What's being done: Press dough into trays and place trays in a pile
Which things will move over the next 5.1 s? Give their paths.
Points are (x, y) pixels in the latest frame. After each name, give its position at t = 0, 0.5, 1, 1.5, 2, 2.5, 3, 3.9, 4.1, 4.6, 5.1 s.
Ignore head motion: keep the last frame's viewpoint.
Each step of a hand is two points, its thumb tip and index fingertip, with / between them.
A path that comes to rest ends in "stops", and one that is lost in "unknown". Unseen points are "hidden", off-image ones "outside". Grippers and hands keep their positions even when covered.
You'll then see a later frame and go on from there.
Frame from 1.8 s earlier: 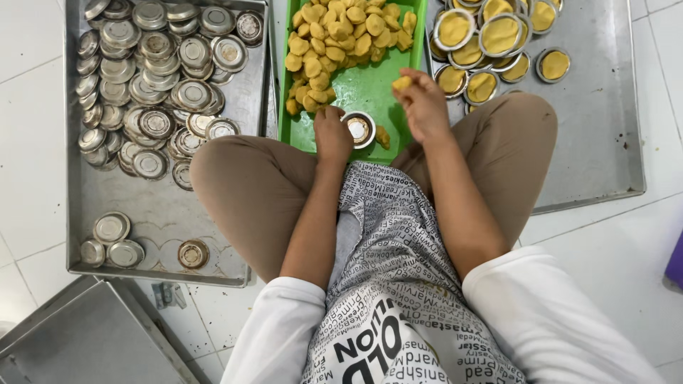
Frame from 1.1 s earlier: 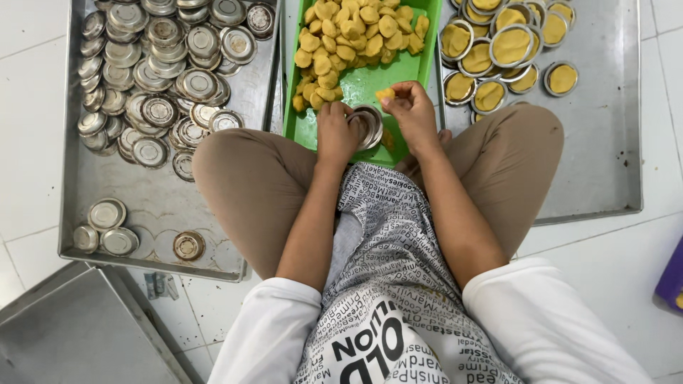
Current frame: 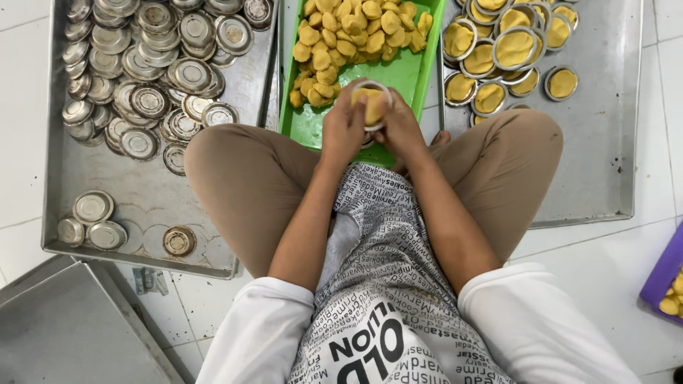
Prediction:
round metal tart mold: (369, 106) (381, 108) (502, 65) stops
round metal tart mold: hidden hidden (363, 125) (363, 125) (363, 125) (363, 125) (365, 105) (481, 43) (537, 39) stops
round metal tart mold: hidden hidden hidden hidden hidden hidden hidden (368, 128) (364, 127) (370, 110) (379, 104)
yellow dough piece: (369, 106) (381, 108) (502, 65) stops
yellow dough piece: hidden hidden hidden hidden (376, 89) (398, 91) (369, 107) (481, 43) (536, 39) stops
yellow dough piece: hidden hidden hidden hidden hidden (413, 92) (396, 112) (455, 93) (431, 91) (377, 108) (380, 105)
left hand: (360, 99)/(361, 79) (375, 100)/(380, 83) (354, 84)/(357, 71) (356, 80)/(358, 72) (351, 110)/(356, 100) (347, 116)/(342, 111) (364, 102)/(357, 99) (365, 105)/(368, 94) (351, 118)/(355, 107) (369, 101)/(355, 97) (383, 105)/(370, 88)
right hand: (381, 97)/(370, 94) (386, 92)/(385, 95) (402, 44)/(407, 10) (400, 43)/(400, 18) (370, 108)/(370, 100) (395, 99)/(404, 78) (370, 116)/(390, 104) (491, 61)/(455, 79) (424, 95)/(438, 78) (361, 115)/(374, 96) (384, 95)/(377, 93)

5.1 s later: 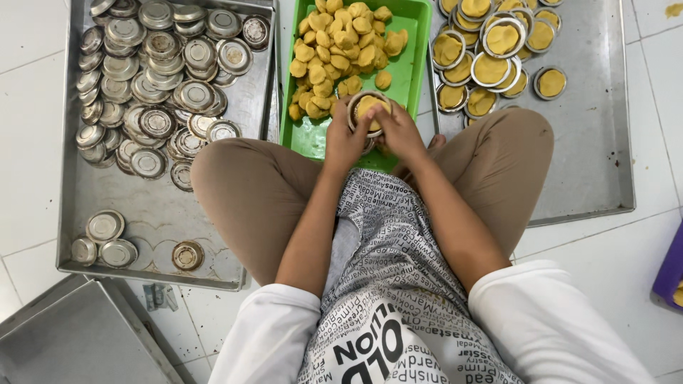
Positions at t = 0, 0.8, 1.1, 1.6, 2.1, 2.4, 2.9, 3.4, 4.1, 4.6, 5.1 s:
round metal tart mold: (369, 112) (592, 38) stops
round metal tart mold: hidden (359, 137) (360, 132) (359, 111) (371, 113) (398, 83) (504, 30) (504, 30) (504, 30) hidden hidden
round metal tart mold: hidden hidden hidden (361, 139) (361, 139) (361, 139) (358, 134) (355, 106) (361, 110) (487, 12) (487, 12)
yellow dough piece: (369, 112) (591, 38) stops
left hand: (374, 113)/(361, 98) (345, 131)/(344, 124) (348, 126)/(343, 124) (359, 110)/(351, 111) (369, 109)/(365, 96) (350, 101)/(360, 99) (347, 127)/(345, 120) (353, 108)/(341, 108) (352, 102)/(355, 94) (330, 91)/(314, 75) (324, 88)/(313, 78)
right hand: (375, 104)/(368, 103) (375, 124)/(377, 119) (382, 130)/(387, 123) (359, 121)/(382, 105) (373, 115)/(371, 105) (408, 88)/(398, 92) (380, 123)/(381, 114) (353, 117)/(351, 97) (362, 101)/(360, 106) (405, 64)/(403, 65) (343, 101)/(339, 68)

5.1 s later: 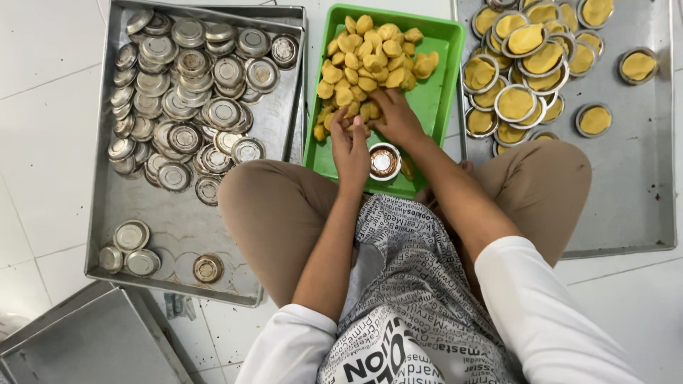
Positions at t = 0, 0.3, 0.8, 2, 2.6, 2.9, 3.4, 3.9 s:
round metal tart mold: (383, 161) (383, 161) (382, 159) (400, 145) (515, 73) (526, 111) stops
round metal tart mold: hidden hidden hidden hidden (386, 158) (382, 156) (383, 133) (388, 142)
yellow dough piece: hidden hidden hidden hidden (476, 103) (419, 117) (384, 139) (389, 142)
left hand: (355, 120)/(344, 108) (357, 119)/(353, 109) (375, 148)/(377, 142) (394, 143)/(399, 130) (385, 149)/(390, 142) (373, 154)/(371, 147) (386, 138)/(377, 138) (391, 143)/(389, 130)
right hand: (371, 125)/(368, 93) (369, 130)/(363, 110) (399, 109)/(405, 99) (401, 136)/(398, 136) (509, 99)/(501, 97) (420, 131)/(429, 117) (391, 146)/(415, 127) (403, 141)/(397, 145)

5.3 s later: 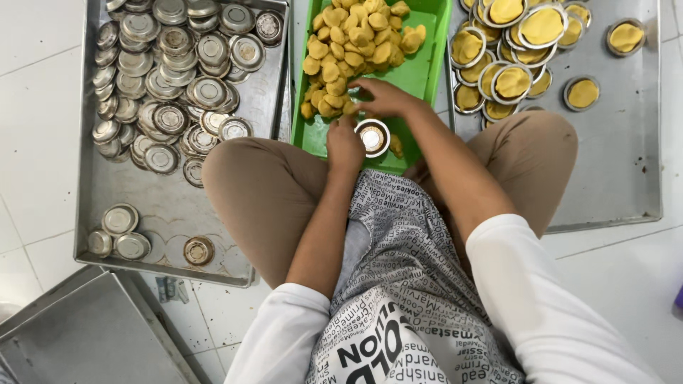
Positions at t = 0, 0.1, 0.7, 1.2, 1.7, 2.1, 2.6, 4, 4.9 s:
round metal tart mold: (371, 138) (371, 139) (364, 142) (366, 128) (360, 117) (357, 112) (381, 103) (497, 17) (497, 17)
round metal tart mold: hidden hidden hidden (374, 139) (374, 139) (374, 139) (374, 139) (374, 129) (380, 103)
yellow dough piece: hidden hidden hidden hidden hidden hidden hidden (399, 83) (379, 100)
left hand: (355, 133)/(354, 128) (355, 136)/(351, 131) (353, 134)/(352, 125) (364, 120)/(354, 122) (354, 114)/(347, 119) (342, 110)/(343, 120) (377, 114)/(373, 112) (357, 121)/(353, 119) (373, 97)/(373, 85)
right hand: (354, 110)/(347, 89) (340, 120)/(345, 92) (381, 111)/(385, 104) (378, 112)/(394, 84) (378, 115)/(372, 95) (418, 66)/(407, 54) (374, 126)/(403, 109) (406, 78)/(413, 80) (379, 104)/(382, 112)

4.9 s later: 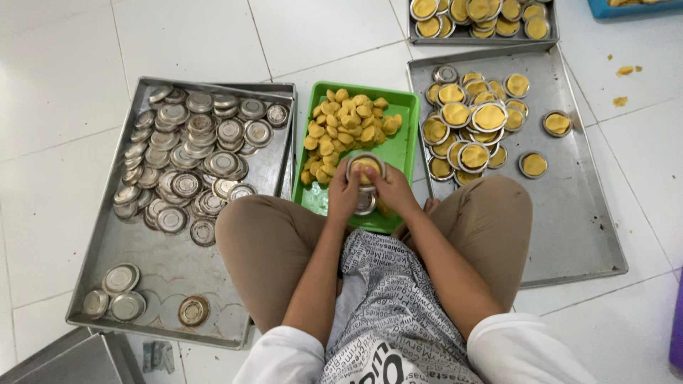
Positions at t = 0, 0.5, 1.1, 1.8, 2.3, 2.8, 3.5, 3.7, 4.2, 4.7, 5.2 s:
round metal tart mold: (365, 171) (402, 147) (477, 86) stops
round metal tart mold: (364, 202) (364, 202) (362, 192) (362, 173) (484, 113) stops
round metal tart mold: hidden hidden hidden (363, 200) (363, 200) (363, 200) (359, 181) (370, 173) (363, 174) (386, 172) (521, 130)
yellow dough piece: (365, 170) (402, 147) (477, 86) stops
yellow dough piece: hidden hidden (381, 163) (362, 173) (485, 114) stops
left hand: (359, 164)/(359, 156) (366, 168)/(369, 156) (352, 185)/(345, 185) (363, 167)/(358, 158) (338, 159)/(343, 155) (358, 173)/(354, 168) (357, 179)/(350, 182) (363, 172)/(359, 174) (357, 167)/(358, 162) (369, 170)/(378, 167) (344, 191)/(346, 185)
right hand: (363, 170)/(366, 176) (418, 141)/(410, 150) (380, 168)/(389, 153) (377, 163)/(365, 169) (432, 127)/(434, 129) (384, 139)/(383, 117) (387, 165)/(393, 156) (371, 185)/(367, 166) (361, 171)/(362, 175) (389, 158)/(388, 167) (389, 166)/(391, 157)

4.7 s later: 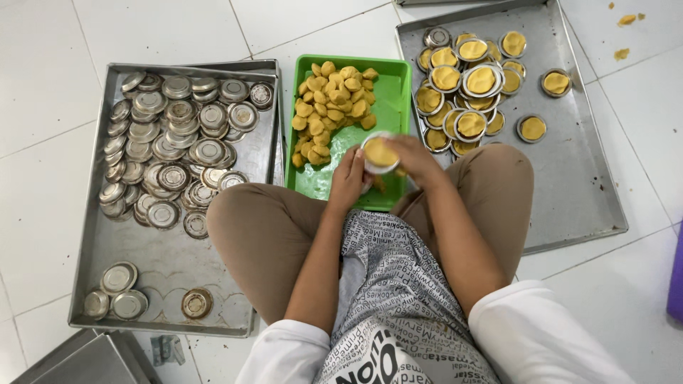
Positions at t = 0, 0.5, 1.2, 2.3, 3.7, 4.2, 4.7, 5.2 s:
round metal tart mold: (380, 153) (520, 98) stops
round metal tart mold: (357, 181) (355, 178) (361, 159) (478, 95) (493, 127) stops
round metal tart mold: hidden hidden hidden (357, 178) (365, 158) (431, 101) (468, 88) (468, 88)
round metal tart mold: hidden hidden hidden hidden hidden (355, 177) (352, 178) (341, 148)
yellow dough piece: hidden hidden hidden (418, 132) (366, 160) (431, 101) (468, 88) (468, 88)
yellow dough piece: hidden hidden hidden (363, 121) (363, 121) (363, 121) (359, 132) (340, 147)
left hand: (362, 152)/(371, 148) (338, 174)/(339, 168) (352, 147)/(360, 145) (350, 168)/(352, 163) (354, 147)/(358, 136) (348, 155)/(348, 150) (338, 176)/(336, 168) (340, 147)/(335, 151)
right hand: (382, 138)/(382, 148) (382, 146)/(384, 136) (359, 153)/(357, 148) (419, 121)/(428, 120) (355, 146)/(356, 143) (438, 108)/(428, 117) (359, 137)/(364, 131) (343, 150)/(360, 130)

